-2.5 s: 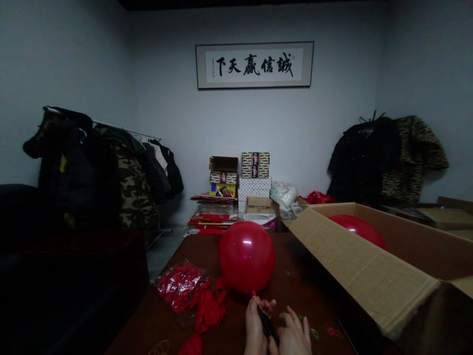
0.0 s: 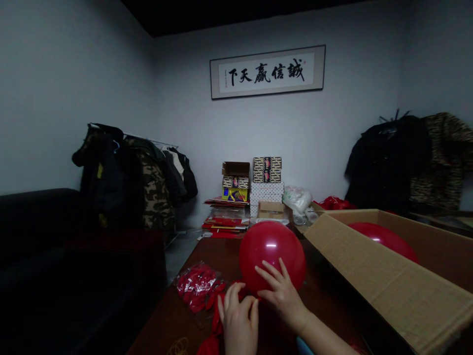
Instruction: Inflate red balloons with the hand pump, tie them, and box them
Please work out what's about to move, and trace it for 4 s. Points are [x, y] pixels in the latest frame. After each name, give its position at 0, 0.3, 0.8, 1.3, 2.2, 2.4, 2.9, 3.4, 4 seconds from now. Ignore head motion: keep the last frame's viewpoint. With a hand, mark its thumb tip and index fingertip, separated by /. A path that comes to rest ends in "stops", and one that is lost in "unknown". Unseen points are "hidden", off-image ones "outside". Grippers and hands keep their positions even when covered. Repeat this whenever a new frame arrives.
inflated red balloon: [272, 260] [269, 259] [269, 265] [270, 275] [277, 277] [277, 277] [276, 278] stops
left hand: [252, 301]/[257, 302] [254, 300]/[262, 296] [264, 295]/[270, 295] [292, 309]/[291, 306] [308, 329]/[309, 323] [309, 331]/[309, 324] [310, 332]/[309, 325] [309, 332]/[309, 325] [305, 328]/[306, 323]
right hand: [262, 295]/[258, 294] [263, 295]/[255, 291] [274, 295]/[264, 271] [299, 305]/[288, 274] outside/[341, 338] outside [366, 348]/[363, 353] outside [330, 336]/[326, 338]

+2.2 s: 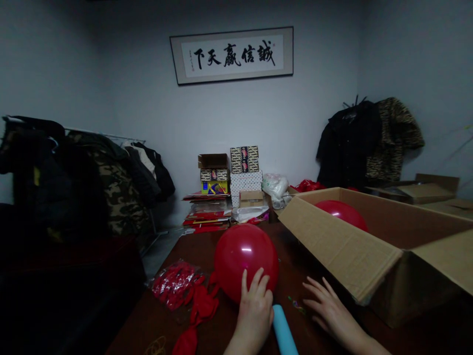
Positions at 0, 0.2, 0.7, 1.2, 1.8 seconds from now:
right hand: [318, 315]/[302, 304] [323, 319]/[311, 316] [324, 307]/[322, 310] [298, 320]/[294, 323] [292, 305]/[290, 307]

